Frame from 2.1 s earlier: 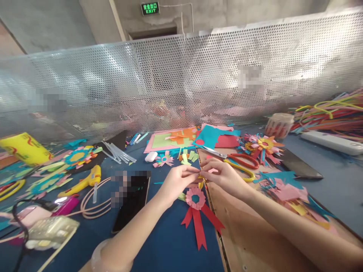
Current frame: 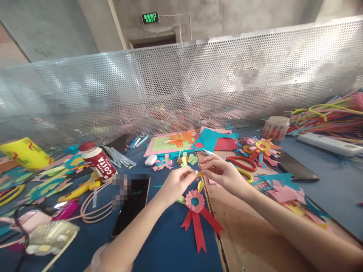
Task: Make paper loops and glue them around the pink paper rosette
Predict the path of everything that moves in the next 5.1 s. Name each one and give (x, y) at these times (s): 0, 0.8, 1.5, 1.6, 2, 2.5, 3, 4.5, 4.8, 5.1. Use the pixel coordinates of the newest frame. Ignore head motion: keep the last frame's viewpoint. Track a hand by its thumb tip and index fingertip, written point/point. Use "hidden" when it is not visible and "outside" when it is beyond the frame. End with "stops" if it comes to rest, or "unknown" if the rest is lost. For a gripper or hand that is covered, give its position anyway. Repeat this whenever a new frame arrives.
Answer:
small yellow paper strip: (199, 175) (200, 168) stops

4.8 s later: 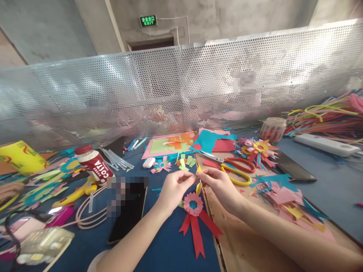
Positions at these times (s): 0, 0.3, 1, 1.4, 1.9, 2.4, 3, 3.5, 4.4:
small yellow paper strip: (199, 171) (200, 171) (202, 171) (202, 172) (199, 178) (196, 175) (194, 181) (193, 179) (194, 173)
left hand: (196, 176)/(198, 180) (197, 176)/(200, 180) (199, 177)/(199, 183) (200, 180)/(199, 184) (197, 177)/(197, 187) (195, 175)/(197, 179) (194, 178)/(196, 183) (191, 172)/(192, 179) (192, 172)/(193, 173)
right hand: (198, 173)/(198, 179) (199, 172)/(202, 181) (203, 171)/(206, 179) (201, 174)/(206, 181) (201, 171)/(204, 181) (199, 175)/(196, 161) (196, 182)/(192, 177) (197, 178)/(198, 178) (199, 173)/(199, 180)

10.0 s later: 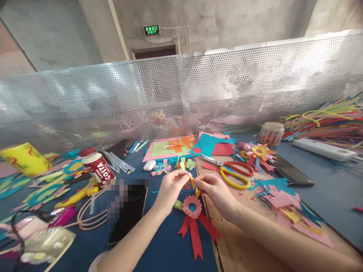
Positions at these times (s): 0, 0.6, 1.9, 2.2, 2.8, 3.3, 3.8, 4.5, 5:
small yellow paper strip: (193, 182) (193, 182) (193, 183) (192, 181) (192, 181) (200, 185) (198, 172) (202, 178) (202, 185)
left hand: (191, 175)/(192, 177) (193, 176)/(193, 178) (191, 176)/(193, 178) (189, 173)/(190, 177) (192, 175)/(192, 179) (198, 184)/(199, 184) (197, 179)/(197, 184) (202, 185)/(199, 190) (205, 190)/(203, 194)
right hand: (195, 179)/(194, 186) (195, 179)/(195, 185) (195, 181)/(194, 187) (195, 182)/(196, 188) (196, 183)/(198, 188) (202, 180)/(205, 183) (196, 173)/(195, 174) (204, 175)/(198, 176) (200, 185)/(211, 191)

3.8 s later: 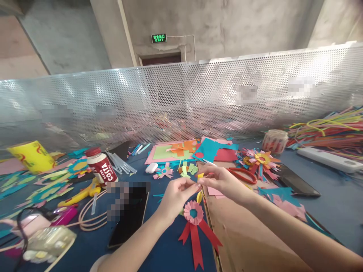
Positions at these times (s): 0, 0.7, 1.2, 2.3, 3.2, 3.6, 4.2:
small yellow paper strip: (200, 177) (204, 183) (204, 190) (198, 181) stops
left hand: (200, 184)/(199, 189) (205, 190)/(201, 195) (208, 195)/(205, 199) (200, 185)/(199, 187) (201, 188)/(201, 191) (201, 189)/(202, 190) (201, 184)/(204, 186)
right hand: (199, 178)/(198, 178) (207, 180)/(201, 181) (202, 189)/(213, 196) (205, 187)/(204, 185) (206, 187)/(204, 186) (206, 187)/(206, 188) (205, 185)/(201, 187)

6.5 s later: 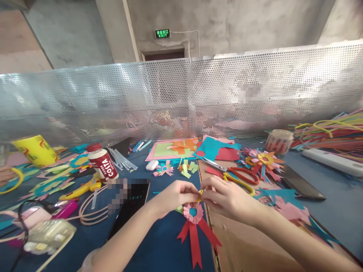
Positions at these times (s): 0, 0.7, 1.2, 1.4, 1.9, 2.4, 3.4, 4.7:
right hand: (208, 199)/(204, 201) (206, 201)/(202, 200) (207, 198)/(203, 198) (207, 197)/(203, 198) (207, 195)/(203, 198) (205, 195)/(203, 197) (203, 193)/(203, 190) (203, 189)/(203, 195)

